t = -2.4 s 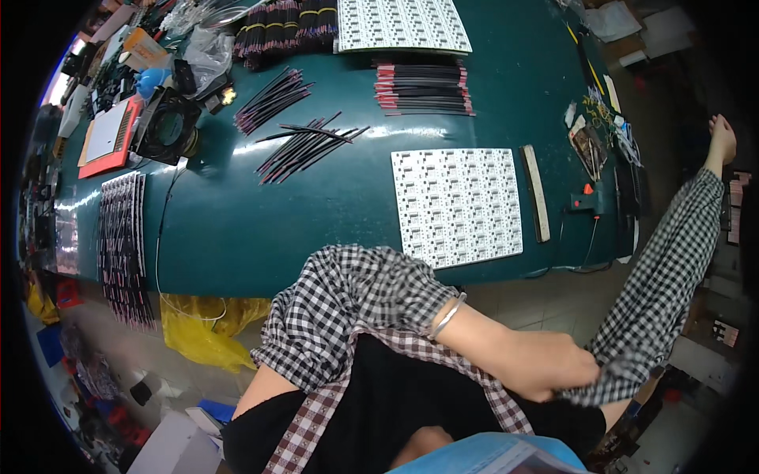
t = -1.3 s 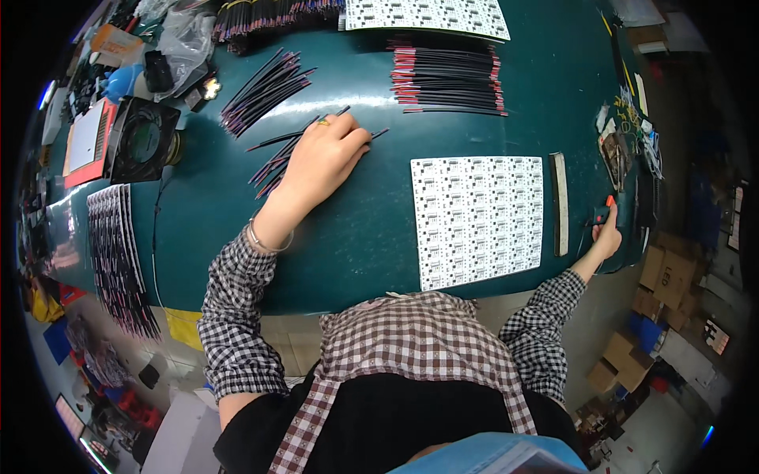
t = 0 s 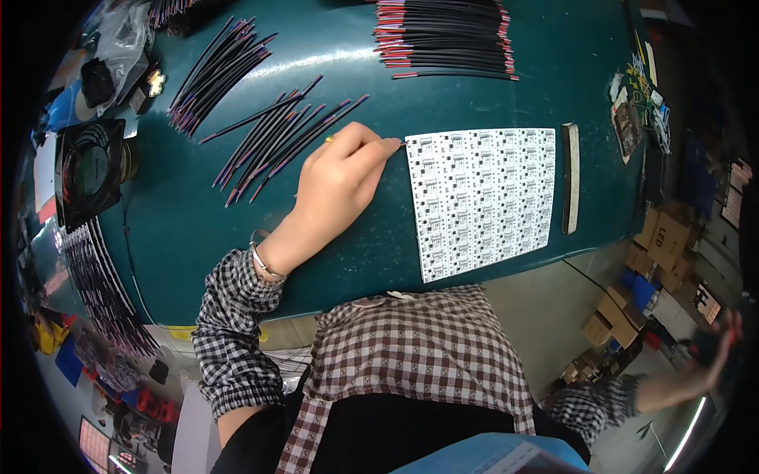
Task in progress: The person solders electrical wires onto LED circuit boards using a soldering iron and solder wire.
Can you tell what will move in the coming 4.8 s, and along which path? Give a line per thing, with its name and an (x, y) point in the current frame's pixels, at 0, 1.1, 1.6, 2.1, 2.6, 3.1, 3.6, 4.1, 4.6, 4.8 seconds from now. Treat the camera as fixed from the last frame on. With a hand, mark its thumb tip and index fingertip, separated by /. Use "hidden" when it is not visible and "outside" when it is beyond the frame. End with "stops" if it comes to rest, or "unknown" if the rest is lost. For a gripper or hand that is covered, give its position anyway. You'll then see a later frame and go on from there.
green soldering gun: (728, 334) (500, 236) (504, 230) (507, 235) (501, 242) (496, 237) (495, 239) (504, 238) (518, 222) (520, 221)
black sleeved wire: (352, 167) (308, 194) (298, 192) (367, 166) (374, 165) (376, 164) (376, 164) (376, 165) (376, 151) (379, 149)
left hand: (381, 156)/(395, 142) (390, 168)/(395, 154) (385, 168)/(392, 153) (389, 162)/(386, 155) stops

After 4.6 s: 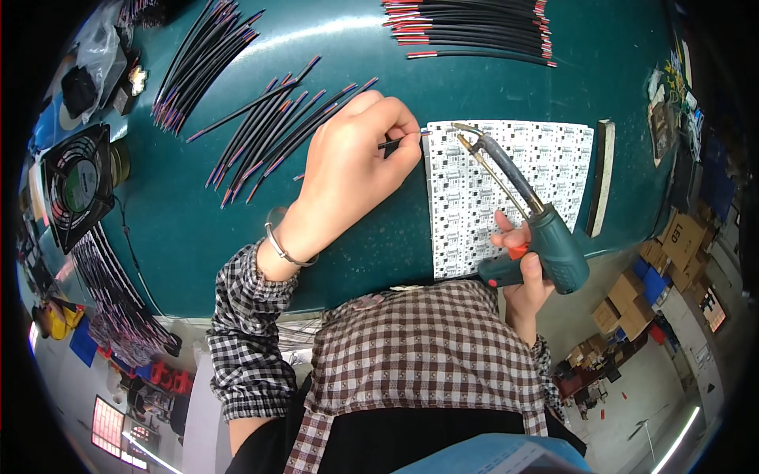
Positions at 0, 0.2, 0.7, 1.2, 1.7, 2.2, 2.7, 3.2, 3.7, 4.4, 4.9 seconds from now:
green soldering gun: (543, 226) (545, 226) (539, 227) (649, 253) (639, 239) (641, 238) (642, 259) (548, 198) (540, 216) (507, 228) (506, 227)
long grey metal bar: (602, 179) (602, 179) (602, 179) (602, 179) (598, 183) (582, 214) (569, 176) stops
black sleeved wire: (387, 145) (390, 143) (387, 151) (392, 163) hidden hidden hidden (360, 148) (365, 148) (371, 154) (374, 155)
left hand: (407, 138)/(402, 135) (417, 139)/(411, 137) (412, 142)/(407, 139) (506, 194)/(540, 175) (590, 157)/(602, 153) (575, 179)/(590, 172) (499, 103)/(522, 65) (393, 141)/(393, 129) (390, 140)/(391, 133) (394, 143)/(393, 138) (395, 144)/(392, 139)
right hand: (528, 255)/(520, 227) (530, 254)/(526, 221) (523, 258)/(522, 220) (656, 263)/(652, 242) (643, 246)/(641, 228) (644, 245)/(641, 227) (644, 267)/(639, 247) (540, 225)/(531, 185) (524, 251)/(515, 211) (484, 256)/(479, 246) (479, 257)/(479, 244)

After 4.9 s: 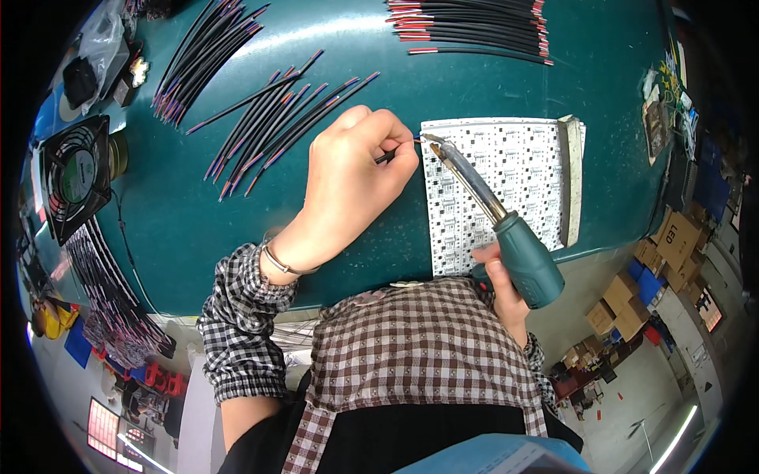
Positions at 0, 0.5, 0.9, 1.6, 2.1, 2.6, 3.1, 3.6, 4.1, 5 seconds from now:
green soldering gun: (512, 230) (523, 233) (543, 233) (546, 242) (523, 257) (514, 250) (506, 253) (522, 254) stops
black sleeved wire: (383, 158) (384, 156) (413, 141) stops
black sleeved wire: hidden hidden (338, 102) (381, 170) (395, 175) (396, 177) (397, 177) (394, 175) (397, 170) (396, 168)
left hand: (404, 146)/(401, 142) (402, 145)/(402, 140) (354, 103)/(347, 93) (407, 177)/(406, 167) (412, 171)/(402, 167) (413, 173)/(403, 171) (415, 172)/(403, 171) (413, 171)/(403, 168) (410, 165)/(400, 163) (413, 165)/(398, 162)
right hand: (486, 261)/(485, 247) (499, 263)/(494, 242) (521, 262)/(515, 237) (519, 272)/(516, 242) (502, 283)/(495, 265) (481, 280)/(498, 250) (475, 283)/(494, 252) (501, 279)/(496, 251) (493, 276)/(489, 263) (484, 280)/(501, 245)

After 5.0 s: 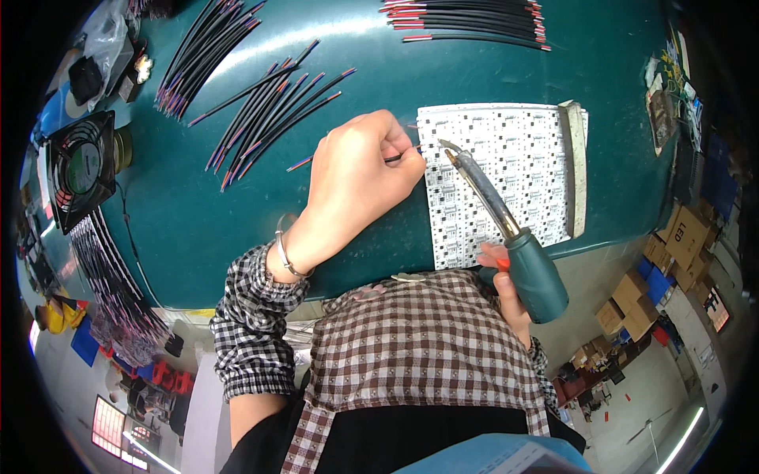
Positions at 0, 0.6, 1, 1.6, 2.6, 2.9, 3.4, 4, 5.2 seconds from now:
green soldering gun: (523, 246) (516, 227) (529, 238) (523, 251) (563, 259) (527, 230) (569, 229) (605, 233) (599, 260)
black sleeved wire: (391, 158) (372, 145) (379, 152) (389, 164) (370, 182) stops
left hand: (408, 155)/(394, 152) (394, 151)/(382, 147) (397, 146)/(384, 147) (407, 157)/(397, 155) (335, 83)/(316, 80) (312, 96)/(299, 98) (323, 80)/(308, 78) (325, 122)/(319, 104) (279, 251)/(279, 232)
right hand: (484, 275)/(503, 240) (490, 247)/(499, 220) (498, 263)/(502, 241) (496, 280)/(493, 266) (527, 282)/(528, 258) (504, 251)/(504, 238) (549, 246)/(538, 221) (627, 243)/(611, 218) (598, 275)/(583, 240)

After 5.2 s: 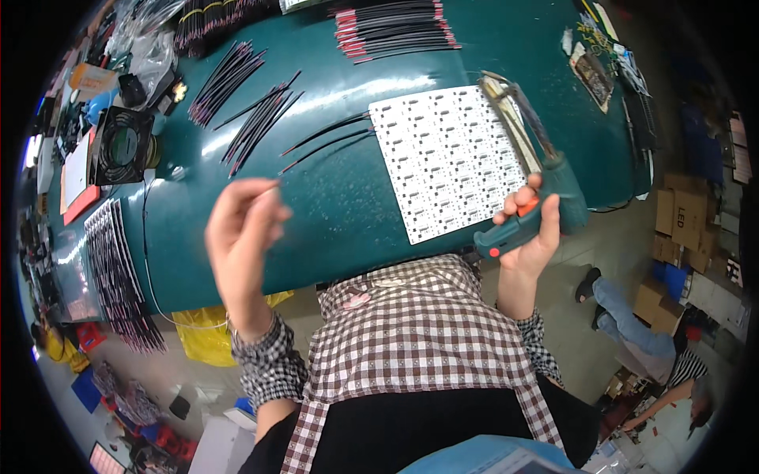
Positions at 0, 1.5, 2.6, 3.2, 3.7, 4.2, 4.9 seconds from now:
green soldering gun: (551, 184) (494, 236) (491, 240) (493, 239) (490, 243) (500, 232) (495, 240)
left hand: (261, 198)/(263, 188) (378, 167)/(366, 167) stops
right hand: (556, 196)/(530, 175) (464, 268)/(475, 236) (458, 276)/(474, 240) (460, 275)/(476, 239) (457, 279)/(473, 242) (468, 265)/(475, 236) (464, 277)/(478, 241)

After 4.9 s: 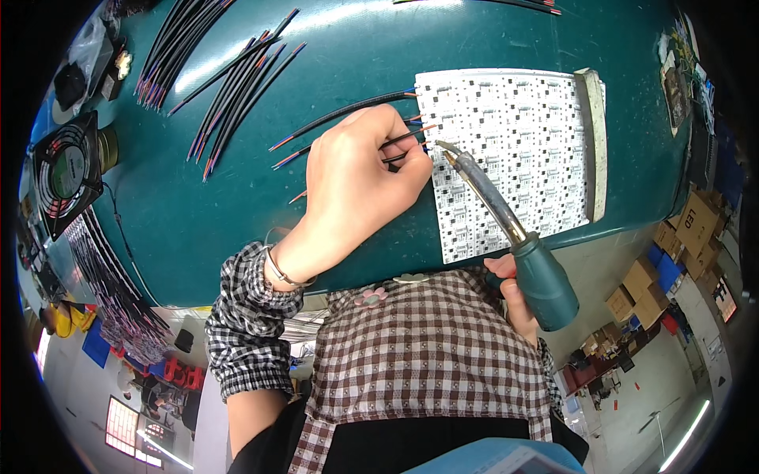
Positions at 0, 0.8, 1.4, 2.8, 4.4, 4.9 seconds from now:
green soldering gun: (530, 251) (523, 252) (546, 253) (547, 260) (524, 256) (530, 260)
black sleeved wire: (394, 158) (396, 157) (332, 166) stops
black sleeved wire: (394, 141) (396, 138) (381, 148) (389, 181) (396, 181) (396, 181)
left hand: (404, 147)/(395, 149) (414, 150)/(395, 152) (400, 171)/(417, 146) (408, 177)/(402, 172) (416, 173)/(402, 176) (417, 172)/(402, 175)
right hand: (488, 286)/(511, 245) (484, 285)/(509, 241) (516, 285)/(514, 243) (520, 293)/(514, 253) (484, 289)/(506, 250) (492, 292)/(514, 246)

